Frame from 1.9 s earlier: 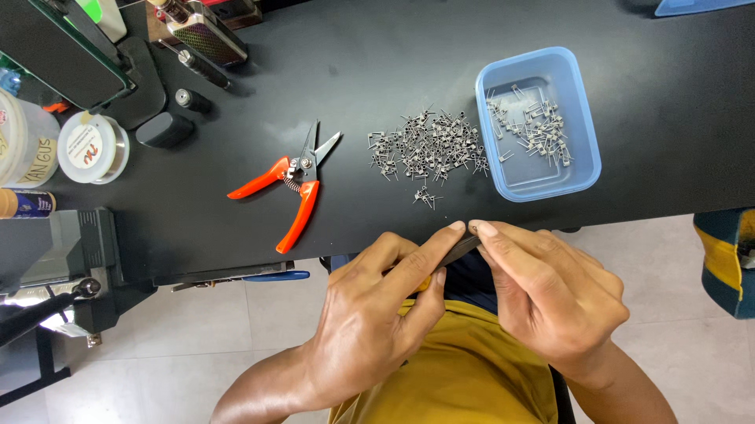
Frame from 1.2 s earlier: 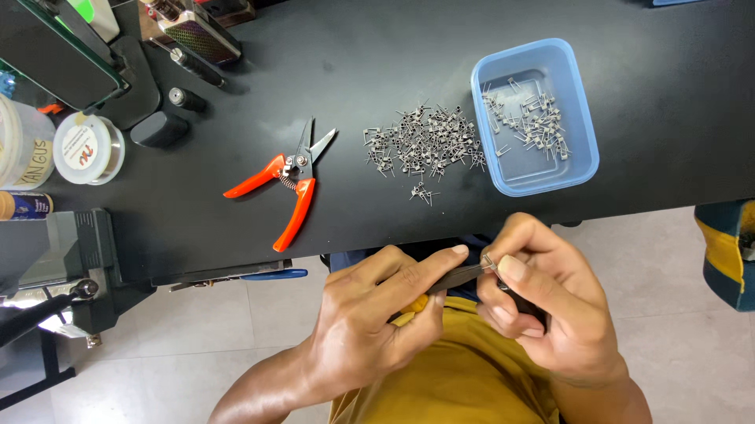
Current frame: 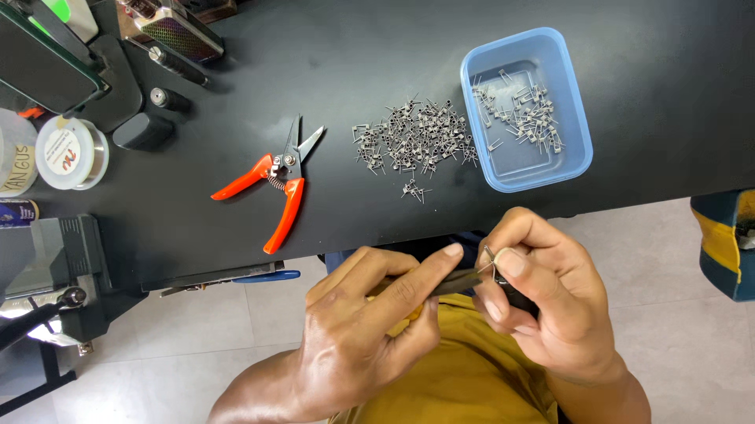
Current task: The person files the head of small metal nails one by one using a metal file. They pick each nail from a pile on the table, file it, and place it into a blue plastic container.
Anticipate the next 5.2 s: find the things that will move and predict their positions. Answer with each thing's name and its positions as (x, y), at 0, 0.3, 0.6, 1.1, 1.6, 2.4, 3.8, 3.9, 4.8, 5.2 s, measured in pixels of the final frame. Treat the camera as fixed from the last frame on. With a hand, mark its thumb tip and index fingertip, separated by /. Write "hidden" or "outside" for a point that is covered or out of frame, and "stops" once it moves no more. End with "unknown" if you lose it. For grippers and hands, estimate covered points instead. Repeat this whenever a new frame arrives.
yellow-handled metal file tool: (444, 286) (440, 275) (426, 273) (420, 200) (415, 209) (415, 255) (432, 264) (434, 271) (452, 264) (446, 271)
thin metal rod with black handle: (510, 290) (510, 270) (517, 267) (496, 229) (479, 237) (502, 246) (494, 259) (500, 254) (508, 261) (522, 265)
small metal nail with coiled head: (491, 261) (485, 252) (495, 246) hidden hidden hidden hidden hidden hidden hidden
small metal nail with coiled head: hidden hidden hidden hidden (444, 199) (476, 227) (482, 236) (488, 236) (495, 242) (507, 245)
left hand: (421, 280)/(451, 252) (416, 274)/(444, 243) (403, 273)/(432, 243) (407, 203)/(416, 193) (433, 204)/(433, 199) (432, 261)/(437, 223) (421, 276)/(438, 233) (422, 277)/(440, 239) (432, 265)/(459, 233) (428, 270)/(456, 241)
right hand: (502, 253)/(495, 271) (495, 261)/(508, 250) (508, 248)/(507, 255) (489, 227)/(479, 187) (478, 224)/(455, 201) (484, 235)/(484, 224) (502, 255)/(487, 240) (503, 256)/(496, 241) (507, 247)/(507, 248) (521, 252)/(519, 254)

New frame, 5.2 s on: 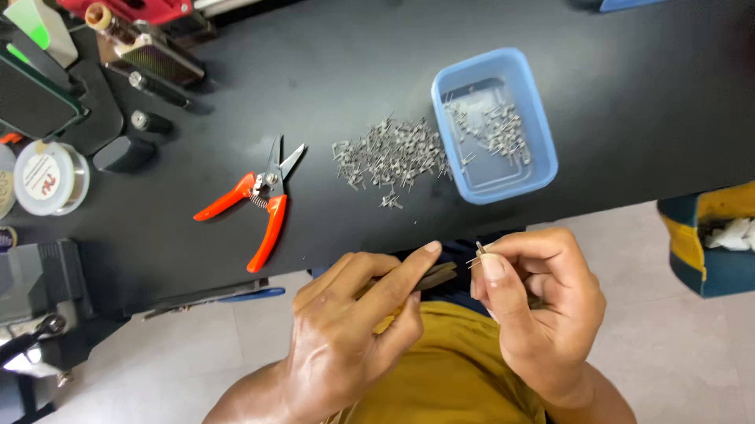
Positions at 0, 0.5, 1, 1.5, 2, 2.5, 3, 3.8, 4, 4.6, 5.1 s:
yellow-handled metal file tool: (423, 280) (371, 205) (372, 207) (394, 247) (408, 255) (413, 288) (408, 272) (426, 287) (425, 277) (376, 260) (380, 228)
thin metal rod with black handle: (494, 271) (477, 229) (431, 231) (424, 241) (438, 247) (452, 253) (467, 259) (487, 291) (479, 281) (505, 246) (450, 252)
small metal nail with coiled head: hidden hidden hidden hidden (436, 230) (455, 259) (455, 240) (469, 263) (465, 255) (492, 229) hidden
small metal nail with coiled head: hidden hidden hidden (397, 211) (397, 211) (397, 211) (397, 211) (397, 211) (397, 211) (397, 211) (413, 234)
left hand: (407, 279)/(431, 251) (380, 212)/(368, 202) (371, 211)/(365, 209) (389, 235)/(391, 231) (401, 265)/(410, 227) (406, 290)/(418, 252) (404, 283)/(410, 239) (409, 284)/(431, 255) (404, 276)/(425, 246) (383, 257)/(388, 222) (406, 227)/(408, 221)
right hand: (492, 259)/(492, 260) (470, 231)/(467, 185) (428, 228)/(408, 205) (419, 241)/(404, 220) (443, 238)/(447, 230) (467, 264)/(464, 254) (469, 257)/(457, 238) (476, 254)/(467, 270) (474, 254)/(473, 261) (503, 232)/(499, 236) (450, 243)/(425, 217)

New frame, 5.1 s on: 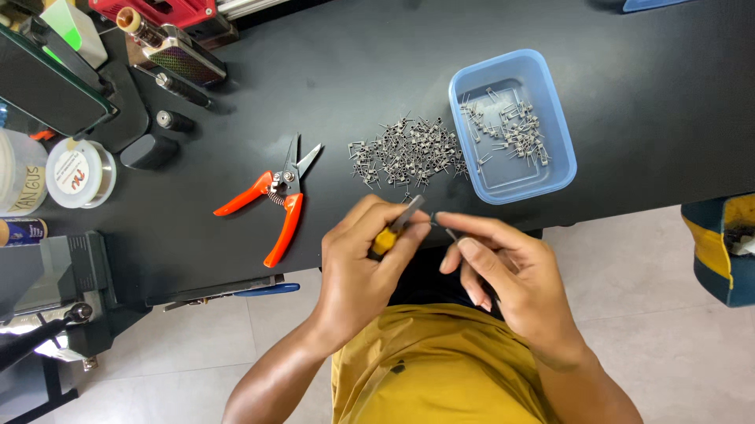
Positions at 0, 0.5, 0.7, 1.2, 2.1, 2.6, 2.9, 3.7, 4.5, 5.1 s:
yellow-handled metal file tool: (395, 226) (397, 249) (400, 258) (435, 259) (427, 278) (443, 278) (447, 287) (436, 282) (378, 248) (405, 253)
thin metal rod with black handle: (465, 252) (465, 280) (464, 280) (473, 283) (490, 291) (485, 271) (502, 299) (502, 275) (442, 262) (490, 256)
small metal nail with coiled head: (428, 233) (446, 261) (450, 268) (463, 233) (469, 254) (478, 258) (482, 265) (490, 257) hidden hidden
small metal nail with coiled head: (404, 211) (404, 211) (404, 211) (404, 211) (404, 211) (404, 211) (404, 211) (404, 211) (423, 234) (458, 239)
left hand: (422, 226)/(424, 220) (435, 258)/(437, 258) (439, 265)/(440, 261) (428, 269)/(440, 226) (431, 284)/(437, 244) (432, 281)/(449, 245) (433, 289)/(455, 255) (416, 277)/(440, 251) (416, 243)/(413, 243) (423, 258)/(425, 219)
right hand: (465, 243)/(440, 217) (462, 270)/(448, 248) (459, 272)/(446, 251) (475, 242)/(477, 235) (487, 262)/(476, 260) (492, 268)/(482, 260) (497, 264)/(491, 271) (501, 262)/(500, 266) (447, 261)/(429, 240) (470, 244)/(471, 234)

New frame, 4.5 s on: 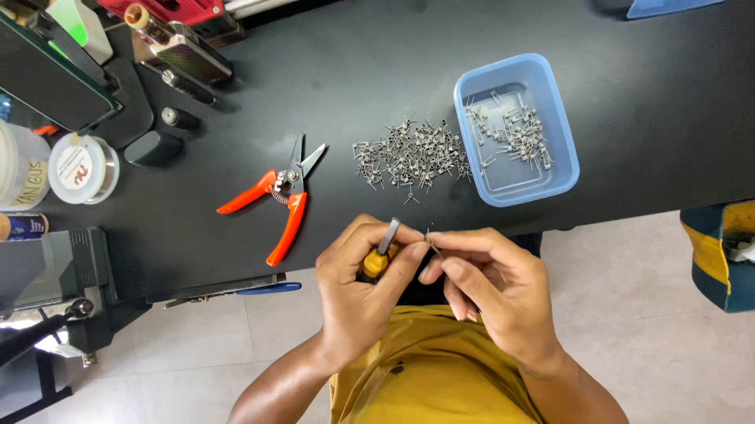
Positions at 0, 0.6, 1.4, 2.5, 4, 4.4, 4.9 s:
yellow-handled metal file tool: (382, 249) (409, 254) (430, 281) (449, 272) (404, 219) (435, 277) (430, 258)
thin metal rod with black handle: (446, 264) (494, 259) (504, 271) (491, 275) (467, 248) (464, 255) (509, 266)
small metal nail with coiled head: (427, 236) (462, 241) (476, 253) (476, 252) hidden hidden hidden
small metal nail with coiled head: (410, 197) (410, 197) (410, 197) (410, 197) hidden hidden (476, 244)
left hand: (421, 243)/(417, 243) (427, 259)/(429, 221) (433, 288)/(447, 249) (431, 274)/(457, 240) (425, 213)/(417, 210) (439, 251)/(438, 236) (430, 264)/(446, 221)
right hand: (450, 262)/(432, 241) (474, 246)/(475, 236) (488, 256)/(487, 245) (492, 263)/(486, 259) (466, 246)/(447, 214) (467, 257)/(450, 225) (489, 246)/(488, 235)

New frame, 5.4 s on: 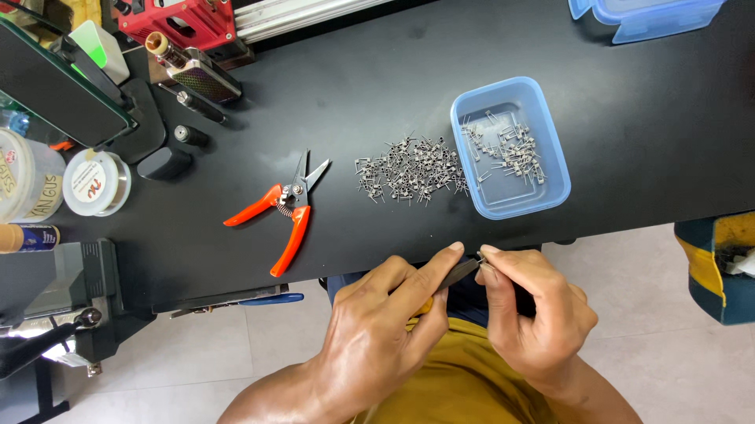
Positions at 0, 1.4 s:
thin metal rod with black handle: (511, 286) (488, 274)
right hand: (490, 268)/(495, 254) (492, 272)/(487, 270)

